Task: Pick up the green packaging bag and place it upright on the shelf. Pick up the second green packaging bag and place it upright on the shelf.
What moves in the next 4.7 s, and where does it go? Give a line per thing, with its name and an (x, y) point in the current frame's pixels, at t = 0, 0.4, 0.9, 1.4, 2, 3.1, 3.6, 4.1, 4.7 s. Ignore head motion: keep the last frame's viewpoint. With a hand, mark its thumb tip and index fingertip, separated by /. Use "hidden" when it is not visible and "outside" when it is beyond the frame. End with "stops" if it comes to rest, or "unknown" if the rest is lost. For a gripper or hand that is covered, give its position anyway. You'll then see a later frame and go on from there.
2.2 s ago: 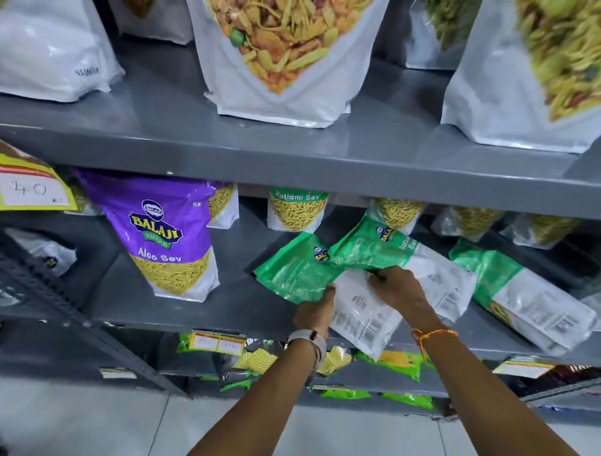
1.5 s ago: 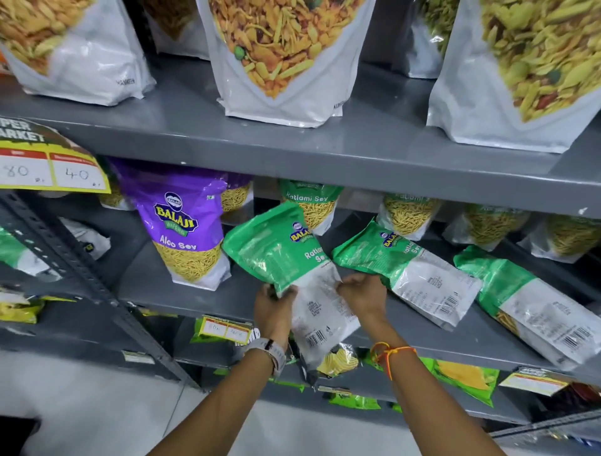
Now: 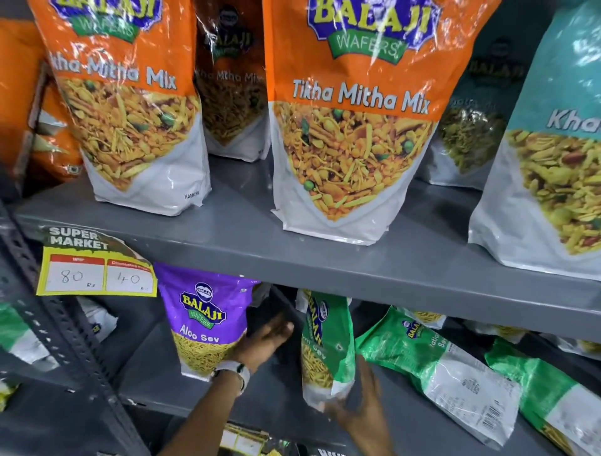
green Balaji Ratlami Sev bag: (327, 348) (328, 339) (323, 335) (318, 340) stops
green Balaji Ratlami Sev bag: (441, 371) (441, 371) (441, 371) (437, 369) (432, 366) (470, 362) (473, 364) (471, 366) (456, 363)
left hand: (294, 326)/(293, 308) (304, 335)/(299, 326) (308, 353)/(293, 331) (285, 377)/(281, 385) (430, 364)/(427, 395) (448, 370)/(446, 360) (454, 359)/(438, 349) (440, 363)/(431, 338) (442, 382)/(423, 358)
right hand: (316, 408)/(345, 357) (331, 374)/(345, 352) (339, 368)/(358, 365) (438, 352)/(442, 343) (466, 359)/(475, 356) (493, 411)/(499, 400) (456, 402)/(478, 377) (483, 397)/(479, 369) (470, 394)/(473, 377)

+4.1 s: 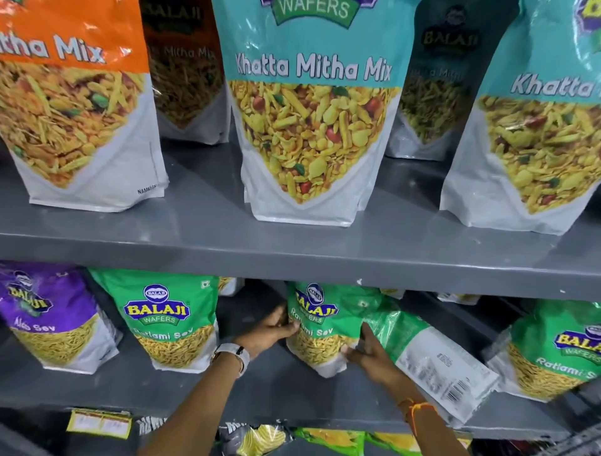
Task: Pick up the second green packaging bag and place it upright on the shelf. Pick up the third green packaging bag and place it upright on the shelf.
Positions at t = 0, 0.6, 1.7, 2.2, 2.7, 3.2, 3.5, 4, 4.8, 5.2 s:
green Balaji Ratlami Sev bag: (327, 324) (306, 324) (314, 323) stops
green Balaji Ratlami Sev bag: (437, 364) (437, 364) (419, 363) (422, 331) (425, 329) (433, 334) (431, 331) (430, 327) (421, 327) (426, 329)
left hand: (299, 325)/(299, 303) (295, 342)/(279, 322) (411, 340)/(401, 352) (418, 327)/(410, 310) (441, 329)/(411, 306) (386, 304)/(382, 297) (399, 315)/(378, 303) (422, 337)/(396, 317) (410, 363)/(392, 335) (413, 376)/(395, 357)
right hand: (342, 352)/(342, 327) (322, 350)/(335, 334) (448, 345)/(456, 348) (453, 336)/(445, 317) (414, 375)/(441, 336) (431, 350)/(447, 325) (450, 341)/(443, 328) (436, 359)/(437, 328) (433, 372)/(433, 343) (437, 384)/(439, 360)

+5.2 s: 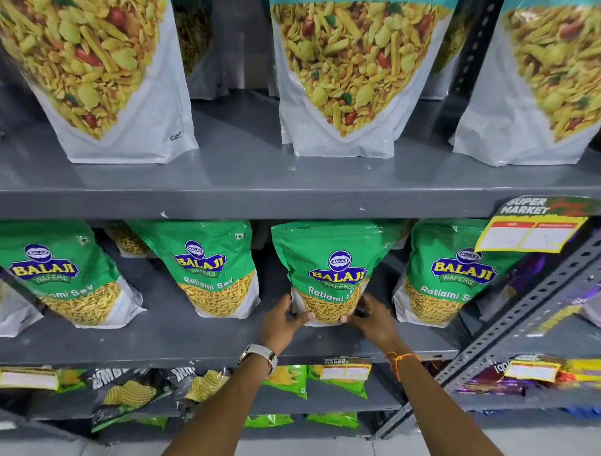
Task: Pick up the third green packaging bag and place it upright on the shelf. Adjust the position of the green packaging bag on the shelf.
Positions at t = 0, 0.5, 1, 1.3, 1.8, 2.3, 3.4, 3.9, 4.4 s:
green Balaji Ratlami Sev bag: (61, 275) (61, 275) (61, 275) (61, 275) (61, 275) (61, 275) (76, 266) (83, 271) (65, 277)
green Balaji Ratlami Sev bag: (207, 268) (207, 268) (207, 268) (205, 268) (200, 277) (200, 275) (186, 276) stops
left hand: (315, 313)/(305, 299) (298, 314)/(286, 294) (190, 294)/(168, 278) (204, 298)/(204, 287) (194, 309)/(195, 302) (197, 308)/(196, 295) (63, 299)/(61, 284) (71, 301)/(67, 290) (47, 297)/(31, 272)
right hand: (341, 319)/(348, 299) (349, 325)/(366, 311) (240, 300)/(259, 266) (235, 303)/(250, 282) (232, 314)/(244, 294) (227, 314)/(243, 294) (106, 301)/(126, 290) (107, 303)/(124, 298) (95, 302)/(116, 287)

